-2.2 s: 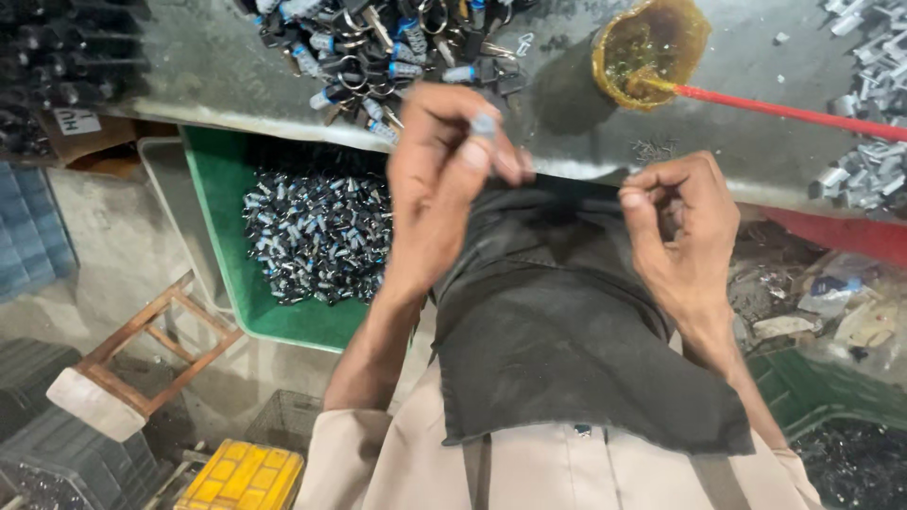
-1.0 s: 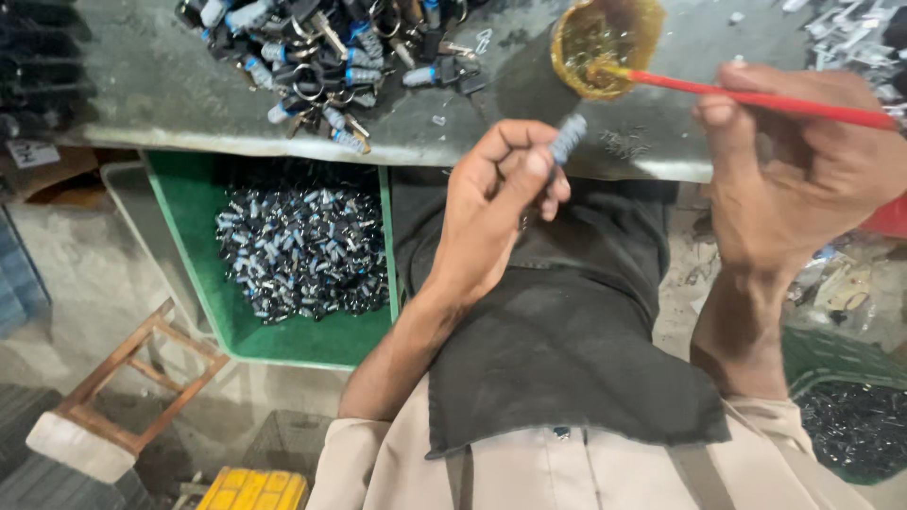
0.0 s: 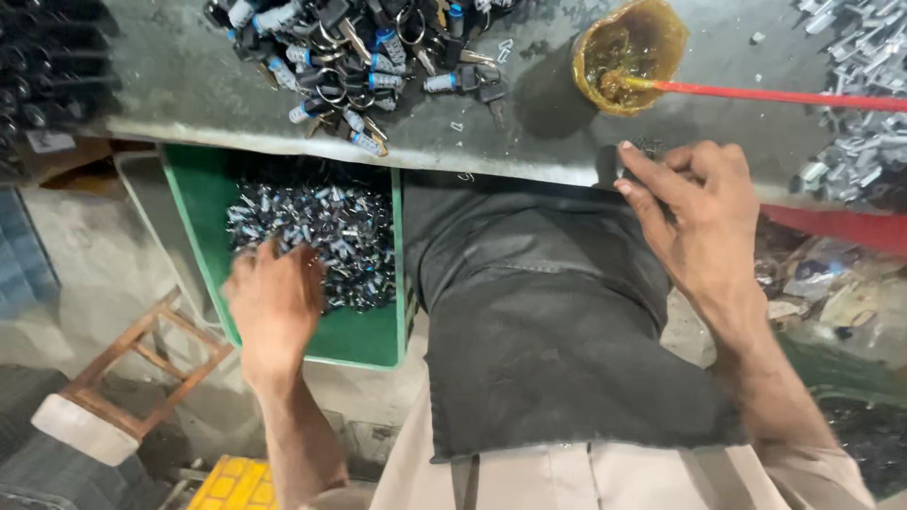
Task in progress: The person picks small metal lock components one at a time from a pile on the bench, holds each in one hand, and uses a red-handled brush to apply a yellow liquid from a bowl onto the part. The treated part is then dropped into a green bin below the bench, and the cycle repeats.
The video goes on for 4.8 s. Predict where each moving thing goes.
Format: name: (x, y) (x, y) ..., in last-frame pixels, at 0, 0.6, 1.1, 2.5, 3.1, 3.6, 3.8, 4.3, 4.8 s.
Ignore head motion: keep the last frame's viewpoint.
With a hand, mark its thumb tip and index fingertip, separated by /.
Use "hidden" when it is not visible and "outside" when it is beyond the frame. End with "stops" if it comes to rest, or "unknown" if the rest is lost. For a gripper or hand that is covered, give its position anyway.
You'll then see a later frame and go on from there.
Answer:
grey and blue lock cylinder with keys: (442, 82) (435, 134) (542, 195) (578, 104) (445, 249) hidden hidden hidden hidden
grey and blue lock cylinder with keys: (366, 142) (366, 142) (366, 142) (366, 142) (366, 142) (400, 137) (440, 124) (538, 188) (556, 208)
left hand: (316, 263)/(309, 245) (443, 135)/(427, 123) (537, 199)/(570, 199) (547, 118)/(571, 109) (436, 244)/(467, 228) (390, 145)/(396, 123) (432, 137)/(436, 111) (511, 177)/(547, 181) (553, 224)/(561, 200)
right hand: (619, 188)/(624, 158) (595, 196)/(592, 182) (624, 187)/(631, 186) (800, 98)/(815, 88) (669, 167)/(676, 139) (613, 196)/(611, 154) (614, 193)/(609, 163) (620, 210)/(636, 208) (597, 213)/(614, 208)

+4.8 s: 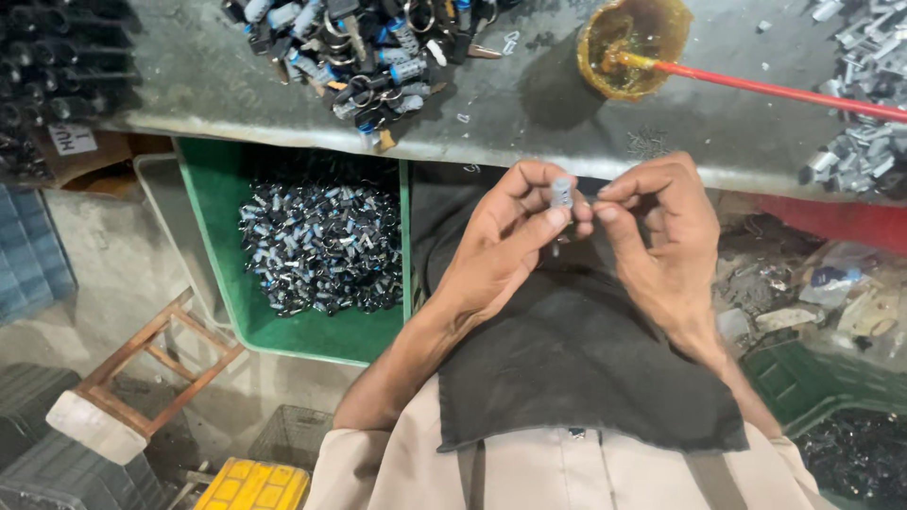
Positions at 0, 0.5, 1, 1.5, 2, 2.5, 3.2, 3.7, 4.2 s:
red-handled brush: (769, 89) (769, 89) (769, 89) (791, 95) (802, 93) (764, 100) stops
grey and blue lock cylinder with keys: (561, 195) (556, 197) (566, 223) (576, 92) (579, 102) hidden hidden hidden hidden
left hand: (559, 214)/(567, 191) (531, 194)/(558, 182) (539, 214)/(571, 209) (546, 114)/(576, 103) (548, 118)/(582, 110) (335, 212)/(332, 200) (515, 157)/(506, 141) (574, 186)/(572, 190) (562, 160)/(547, 138)
right hand: (604, 206)/(621, 200) (576, 207)/(592, 200) (586, 225)/(628, 165) (844, 109)/(850, 98) (852, 99)/(854, 88) (635, 184)/(639, 143) (618, 195)/(627, 179) (591, 198)/(602, 181) (625, 162)/(642, 165)

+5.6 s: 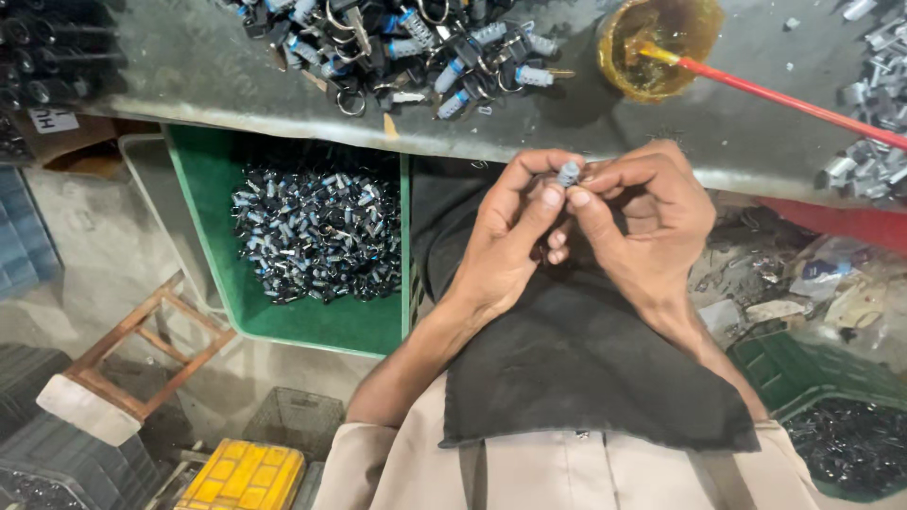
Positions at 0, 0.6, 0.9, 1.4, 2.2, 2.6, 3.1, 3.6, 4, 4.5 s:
red-handled brush: (779, 98) (795, 107) (815, 107) (806, 95) (806, 95) (806, 95) (806, 95) (806, 95) (802, 94) (825, 121)
grey and blue lock cylinder with keys: (567, 176) (579, 139) (591, 83) (508, 176) hidden hidden hidden hidden hidden hidden
grey and blue lock cylinder with keys: (533, 76) (533, 76) (533, 76) (533, 76) (492, 91) (555, 175) (565, 185) (568, 192) (581, 158) (595, 105)
left hand: (554, 191)/(570, 168) (555, 163)/(568, 141) (557, 98)/(587, 90) (471, 176)/(521, 161) (510, 97)/(487, 77) (547, 191)/(565, 160) (555, 202)/(574, 175) (552, 201)/(580, 179) (559, 174)/(579, 153) (562, 123)/(595, 112)
right hand: (578, 191)/(596, 182) (755, 132)/(800, 100) (859, 120)/(857, 107) (679, 151)/(691, 127) (608, 181)/(616, 179) (591, 200)/(609, 191) (583, 197)/(600, 186) (575, 203)/(605, 182) (723, 127)/(797, 79) (853, 128)/(849, 121)

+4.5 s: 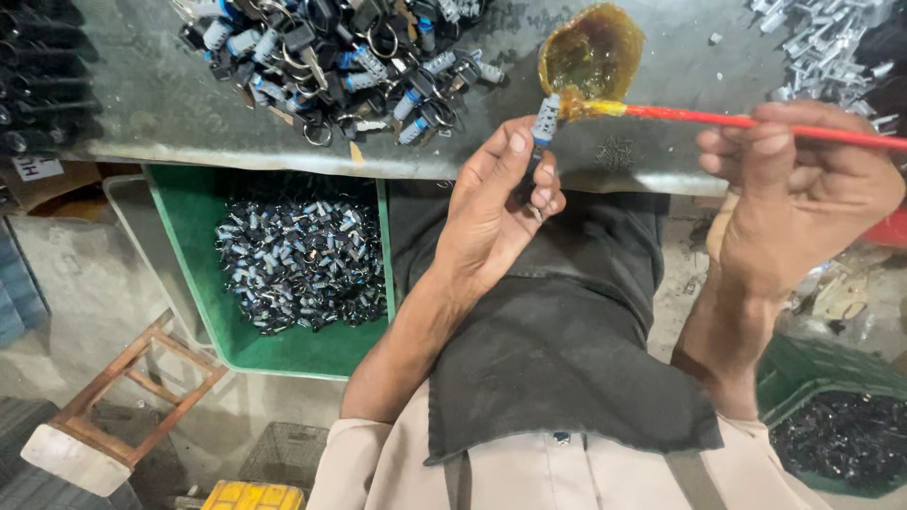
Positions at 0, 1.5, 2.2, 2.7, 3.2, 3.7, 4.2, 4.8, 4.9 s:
red-handled brush: (751, 123) (728, 103) (728, 103) (729, 120) (748, 105) (718, 111) stops
grey and blue lock cylinder with keys: hidden (537, 212) (541, 214) (543, 151) (552, 119) hidden hidden hidden hidden
grey and blue lock cylinder with keys: (407, 103) (407, 103) (407, 103) (407, 103) (407, 103) (407, 103) (407, 105) (368, 151) (418, 163)
left hand: (517, 140)/(547, 128) (524, 224)/(535, 203) (525, 227)/(541, 208) (517, 172)/(531, 155) (520, 137)/(550, 125) (313, 254)/(307, 247) (408, 119)/(392, 92) (357, 143)/(394, 140) (419, 159)/(453, 161)
right hand: (779, 128)/(778, 122) (567, 226)/(579, 216) (562, 233)/(576, 222) (691, 146)/(747, 112) (771, 111)/(781, 96) (606, 194)/(608, 164) (572, 188)/(583, 142) (588, 197)/(592, 184) (595, 201)/(602, 187)

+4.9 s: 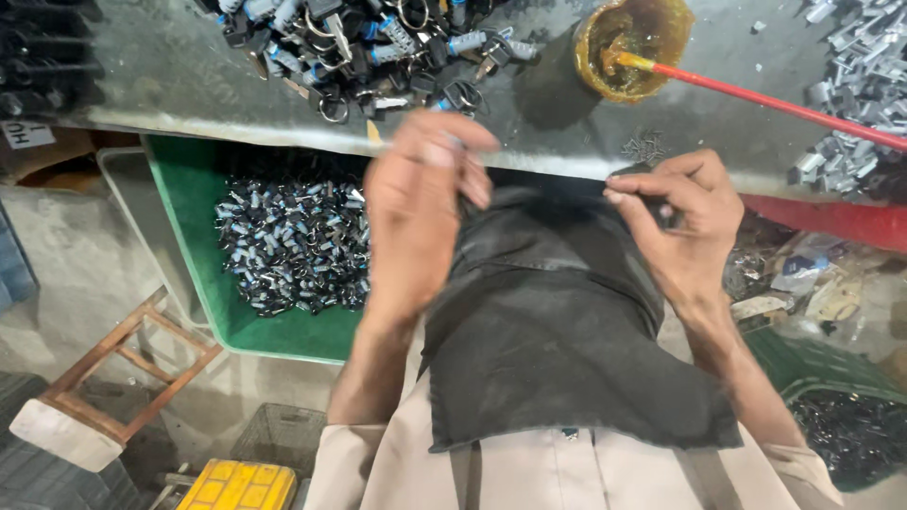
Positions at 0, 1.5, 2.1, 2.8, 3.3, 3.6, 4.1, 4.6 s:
red-handled brush: (768, 101) (768, 101) (768, 101) (736, 111) (788, 121) (765, 109) stops
grey and blue lock cylinder with keys: (444, 144) (544, 182) (553, 197) (572, 131) (573, 104) (473, 177) hidden hidden
grey and blue lock cylinder with keys: (465, 42) (465, 42) (465, 42) (465, 42) (465, 42) (465, 42) (463, 41) (396, 115)
left hand: (442, 141)/(477, 144) (544, 192)/(570, 167) (548, 211)/(537, 196) (559, 158)/(551, 137) (566, 132)/(554, 110) (476, 191)/(456, 180) (472, 95)/(462, 54) (375, 124)/(415, 110)
right hand: (614, 194)/(624, 180) (580, 195)/(596, 185) (567, 206)/(587, 205) (720, 113)/(745, 106) (787, 114)/(778, 108) (608, 174)/(611, 137) (551, 187)/(552, 133) (571, 185)/(571, 171)

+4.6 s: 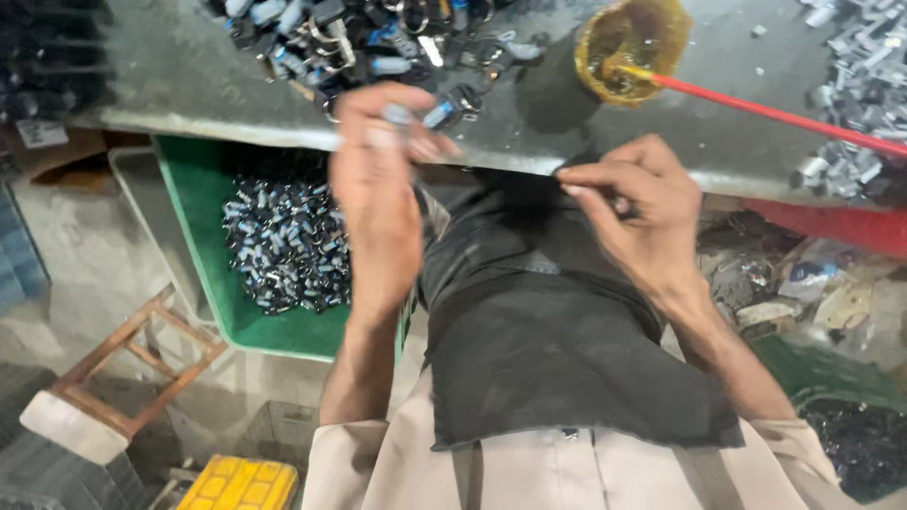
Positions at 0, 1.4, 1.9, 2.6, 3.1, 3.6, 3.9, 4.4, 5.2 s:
red-handled brush: (768, 112) (774, 109) (769, 94) (762, 98) (762, 98) (762, 98) (762, 98) (762, 98) (782, 83)
grey and blue lock cylinder with keys: (398, 116) (576, 113) (573, 117) hidden hidden hidden hidden hidden hidden
grey and blue lock cylinder with keys: (522, 50) (522, 50) (522, 50) (489, 108) (461, 159) (549, 179) (558, 181) (568, 194) (574, 113)
left hand: (378, 125)/(418, 112) (550, 124)/(569, 118) (536, 123)/(572, 118) (527, 48)/(527, 25) (454, 161)/(487, 156) (543, 185)/(560, 165) (544, 193)/(561, 175) (546, 198)/(573, 181) (532, 127)/(571, 110)
right hand: (574, 187)/(573, 174) (756, 115)/(767, 102) (749, 102)/(740, 94) (586, 189)/(585, 155) (587, 166)/(607, 156) (602, 185)/(616, 179) (570, 198)/(585, 187) (618, 192)/(661, 134) (775, 95)/(773, 80)

